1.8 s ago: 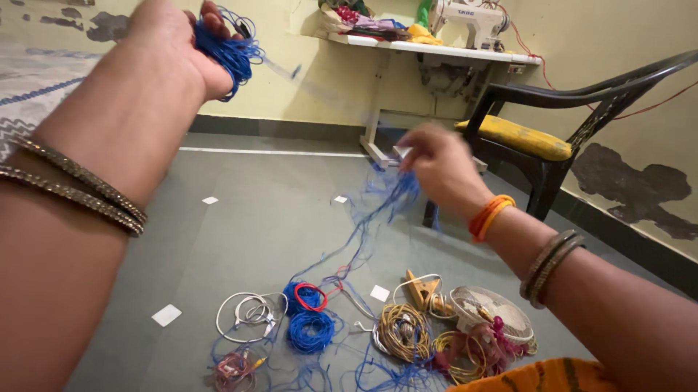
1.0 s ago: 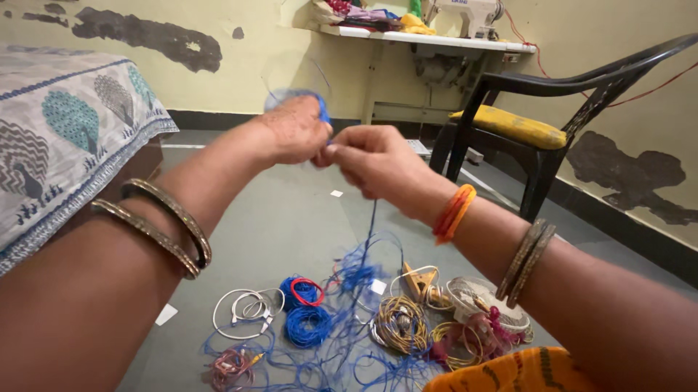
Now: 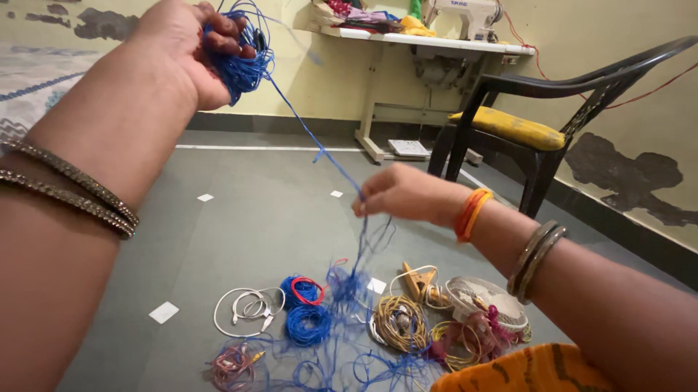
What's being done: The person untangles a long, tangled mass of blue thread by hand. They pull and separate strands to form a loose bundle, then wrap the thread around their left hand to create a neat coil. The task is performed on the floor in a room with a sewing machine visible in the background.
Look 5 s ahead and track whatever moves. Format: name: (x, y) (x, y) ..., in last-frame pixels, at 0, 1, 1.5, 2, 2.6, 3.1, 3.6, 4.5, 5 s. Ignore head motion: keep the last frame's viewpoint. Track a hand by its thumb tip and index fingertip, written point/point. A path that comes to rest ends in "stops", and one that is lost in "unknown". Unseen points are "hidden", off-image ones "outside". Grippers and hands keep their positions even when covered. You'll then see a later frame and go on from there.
long blue thread bundle: (240, 60) (214, 70) (337, 128) (257, 40) (313, 144) (317, 76) (246, 46) (303, 83) (290, 71)
left hand: (220, 18)/(223, 15) (199, 17)/(213, 30) (365, 70)/(345, 106) outside (345, 117)/(334, 142) (318, 14)/(328, 42) outside (311, 22)/(306, 43) (275, 24)/(296, 32)
right hand: (360, 203)/(357, 207) (326, 164)/(328, 173) (383, 109)/(383, 126) (327, 201)/(323, 212) (376, 104)/(371, 117) (358, 182)/(357, 205) (420, 132)/(422, 136) (359, 207)/(337, 158) (345, 167)/(338, 177)

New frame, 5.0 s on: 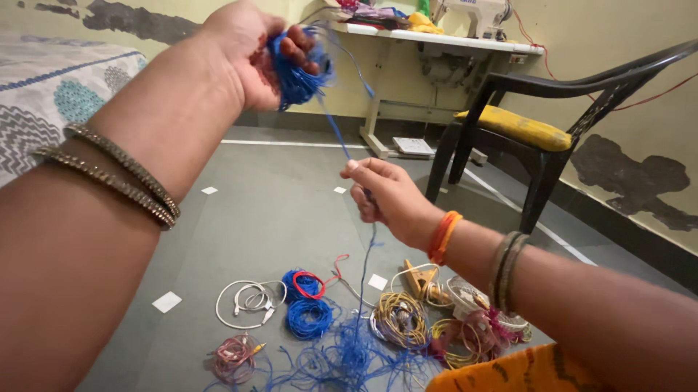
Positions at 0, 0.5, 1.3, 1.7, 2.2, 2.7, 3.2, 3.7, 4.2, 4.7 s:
long blue thread bundle: (299, 70) (312, 155) (277, 114) (279, 120) (322, 163) (280, 99) (259, 59) (301, 71) (297, 97) (322, 160)
left hand: (285, 22)/(306, 31) (326, 138)/(330, 153) (253, 87)/(258, 87) (283, 86)/(299, 98) (354, 127)/(339, 145) (284, 48)/(283, 64) (263, 1)/(265, 30) (304, 13)/(291, 28) (280, 52)/(298, 57) (366, 116)/(336, 139)
right hand: (352, 166)/(344, 176) (341, 158)/(344, 160) (361, 183)/(360, 199) (318, 194)/(314, 197) (361, 139)/(363, 156) (372, 175)/(364, 180) (429, 198)/(440, 185) (368, 166)/(366, 175) (312, 194)/(304, 195) (367, 126)/(370, 143)

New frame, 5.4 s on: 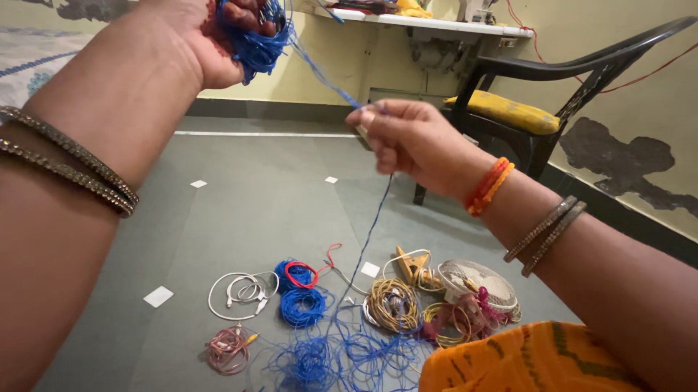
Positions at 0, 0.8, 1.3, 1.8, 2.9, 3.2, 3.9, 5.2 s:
long blue thread bundle: (255, 39) (241, 31) (266, 44) (240, 23) (317, 148) (319, 135) (301, 102) (309, 132)
left hand: outside outside outside/(260, 1) outside (341, 106)/(337, 132) (340, 87)/(332, 117) (324, 121)/(312, 140) (333, 103)/(327, 135)
right hand: (370, 119)/(358, 124) (415, 114)/(400, 124) (425, 166)/(426, 175) (426, 211)/(423, 192) (349, 112)/(345, 131) (362, 116)/(362, 140) (326, 142)/(327, 159) (338, 119)/(334, 135)

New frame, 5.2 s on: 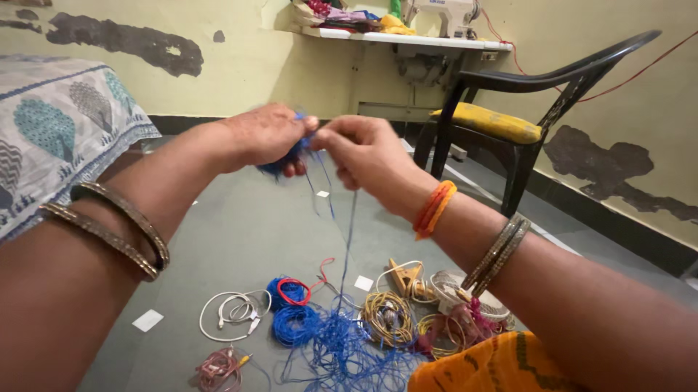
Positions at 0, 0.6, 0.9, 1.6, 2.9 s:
long blue thread bundle: (288, 150) (289, 82) (266, 83) (284, 179) (269, 102)
left hand: (311, 121)/(307, 152) (280, 21)/(287, 49) (241, 44)/(256, 46) (325, 170)/(288, 178) (285, 50)/(280, 67)
right hand: (315, 138)/(313, 153) (340, 134)/(332, 151) (302, 182)/(298, 204) (328, 161)/(337, 182) (363, 224)/(355, 210)

